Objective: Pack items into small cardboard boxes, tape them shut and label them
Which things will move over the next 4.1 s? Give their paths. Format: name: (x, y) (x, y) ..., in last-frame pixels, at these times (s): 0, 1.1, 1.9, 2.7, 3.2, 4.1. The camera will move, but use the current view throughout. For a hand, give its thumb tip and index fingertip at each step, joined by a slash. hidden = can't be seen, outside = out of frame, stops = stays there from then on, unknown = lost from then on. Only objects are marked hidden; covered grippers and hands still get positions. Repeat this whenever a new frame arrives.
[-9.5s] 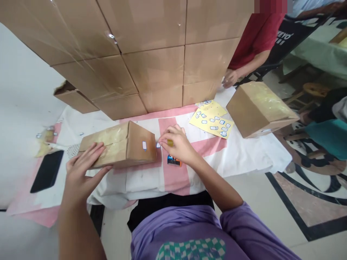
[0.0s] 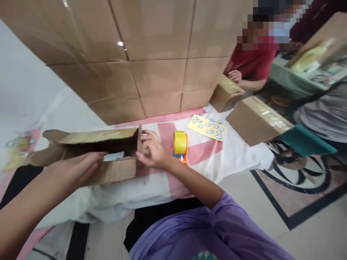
small cardboard box with tape-covered flaps: (92, 155) (85, 172) (105, 149) (108, 141) (112, 143) (116, 160)
green and white carton: (114, 156) (107, 160) (124, 150) (120, 147) (120, 147) hidden
orange and blue tape dispenser with yellow tape: (181, 147) (181, 147) (181, 147) (181, 147) (181, 147) (182, 164)
left hand: (97, 162)/(101, 159) (100, 165)/(109, 152) (114, 149)/(124, 145) (88, 131)/(86, 119) (87, 169)/(78, 148) (142, 168)/(142, 161)
right hand: (135, 154)/(140, 150) (141, 163)/(142, 167) (145, 155)/(142, 154) (132, 157)/(126, 142) (131, 120)/(137, 105) (180, 158)/(178, 149)

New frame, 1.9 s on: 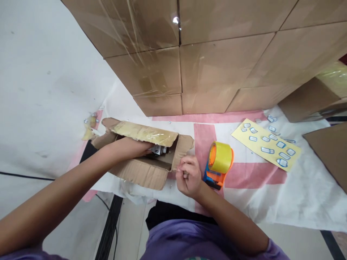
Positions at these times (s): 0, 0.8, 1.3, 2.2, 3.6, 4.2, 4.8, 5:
small cardboard box with tape-covered flaps: (142, 152) (147, 142) (152, 141) (151, 150) stops
orange and blue tape dispenser with yellow tape: (219, 165) (219, 165) (219, 165) (221, 194) (241, 226) (276, 242) outside outside
left hand: (149, 147)/(158, 144) (131, 129)/(131, 115) (127, 167)/(122, 144) (174, 184)/(174, 173) outside/(224, 258) outside/(203, 232) outside/(233, 214) outside/(225, 248)
right hand: (179, 168)/(177, 171) (165, 168)/(162, 149) (171, 127)/(179, 106) (223, 190)/(220, 174) (289, 232)/(252, 205) outside/(302, 209) outside outside

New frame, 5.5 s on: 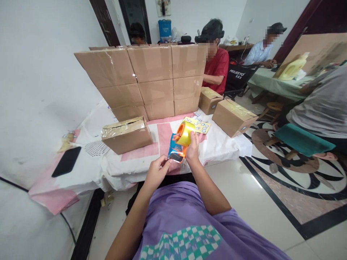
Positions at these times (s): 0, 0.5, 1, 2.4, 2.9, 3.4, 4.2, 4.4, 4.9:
orange and blue tape dispenser with yellow tape: (181, 142) (182, 140) (178, 151) (174, 133) stops
left hand: (171, 160)/(169, 166) (173, 161)/(176, 168) (175, 166)/(174, 173) (127, 146)/(132, 147) (135, 134)/(131, 123) (133, 135)/(136, 129) (138, 134)/(139, 124) stops
right hand: (193, 129)/(183, 129) (187, 125)/(186, 128) (185, 131)/(178, 138) (129, 129)/(128, 133) (133, 122)/(134, 123) (148, 114)/(148, 109) (191, 125)/(191, 125) (190, 125)/(191, 126) (190, 120)/(187, 119)

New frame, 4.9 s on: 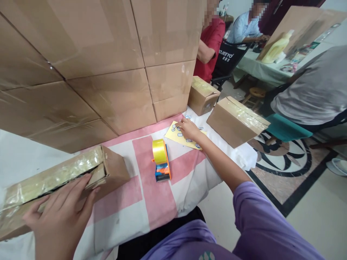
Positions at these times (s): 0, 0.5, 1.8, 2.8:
small cardboard box with tape-covered flaps: (68, 186) (64, 188) (65, 194) (90, 214)
small blue-edged white label: hidden (177, 121) (113, 185) hidden
left hand: (94, 188)/(87, 169) (94, 188)/(89, 171) (76, 211)/(80, 199) unknown
right hand: (180, 127)/(175, 125) (177, 122)/(175, 123) (112, 203)/(108, 191) outside/(134, 174)

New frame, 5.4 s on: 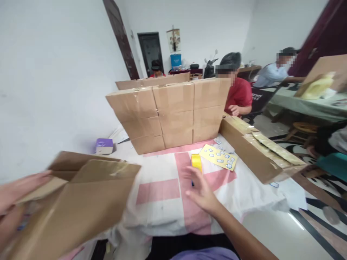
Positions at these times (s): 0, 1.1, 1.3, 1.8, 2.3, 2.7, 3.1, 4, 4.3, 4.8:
plain brown cardboard box: hidden (150, 179) (151, 176) (143, 183) (145, 183) (145, 183) (147, 178) stops
purple tissue pack: (104, 146) (88, 135) (101, 161) (145, 173) (145, 179) stops
black smartphone: (83, 197) (83, 197) (83, 197) (83, 197) (83, 197) (83, 197) (82, 195) (76, 187) stops
right hand: (184, 190)/(185, 168) (164, 191)/(172, 164) (162, 193)/(170, 165) (161, 195)/(169, 165) (160, 195)/(168, 166) (161, 196)/(170, 166) stops

